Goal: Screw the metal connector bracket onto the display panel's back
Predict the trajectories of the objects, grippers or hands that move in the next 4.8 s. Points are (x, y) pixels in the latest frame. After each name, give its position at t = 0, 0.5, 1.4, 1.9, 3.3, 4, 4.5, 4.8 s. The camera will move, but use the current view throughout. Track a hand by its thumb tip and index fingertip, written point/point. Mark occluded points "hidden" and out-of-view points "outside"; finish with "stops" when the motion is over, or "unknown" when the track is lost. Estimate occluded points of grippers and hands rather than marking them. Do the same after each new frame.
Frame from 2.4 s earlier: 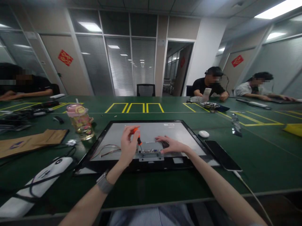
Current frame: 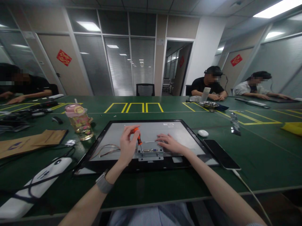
orange and black screwdriver: (139, 139) (138, 139) (139, 140) (140, 140) (140, 140) (148, 142) stops
left hand: (139, 131)/(139, 127) (135, 130)/(139, 127) (135, 130)/(140, 128) (139, 131)/(142, 129) (140, 132)/(143, 128) (146, 137)/(146, 132) (147, 137)/(149, 132) (147, 137)/(150, 134)

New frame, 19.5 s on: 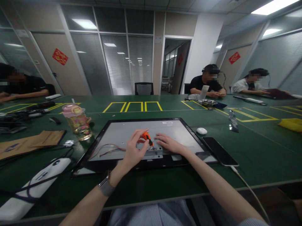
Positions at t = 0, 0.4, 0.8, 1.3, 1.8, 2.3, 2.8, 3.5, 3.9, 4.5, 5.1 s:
orange and black screwdriver: (150, 141) (150, 141) (150, 140) (150, 140) (149, 139) (149, 140) (148, 140) (148, 140) (140, 135) stops
left hand: (147, 141)/(148, 131) (148, 141)/(149, 130) (148, 141)/(148, 129) (149, 141)/(148, 129) (149, 140)/(148, 129) (148, 140)/(149, 129) (147, 140)/(148, 129) (148, 140)/(148, 129) (143, 134)/(140, 125) stops

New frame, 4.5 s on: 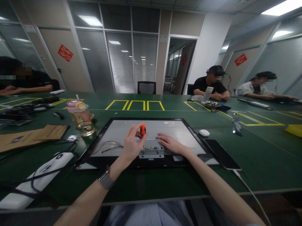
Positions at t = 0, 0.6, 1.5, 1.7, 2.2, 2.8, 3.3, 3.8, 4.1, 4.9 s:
left hand: (145, 134)/(144, 125) (146, 134)/(144, 125) (141, 132)/(146, 125) (143, 132)/(145, 124) (144, 132)/(144, 127) (141, 130)/(143, 125) (138, 129)/(142, 121) (142, 133)/(145, 121) (145, 134)/(146, 126) (146, 134)/(147, 125)

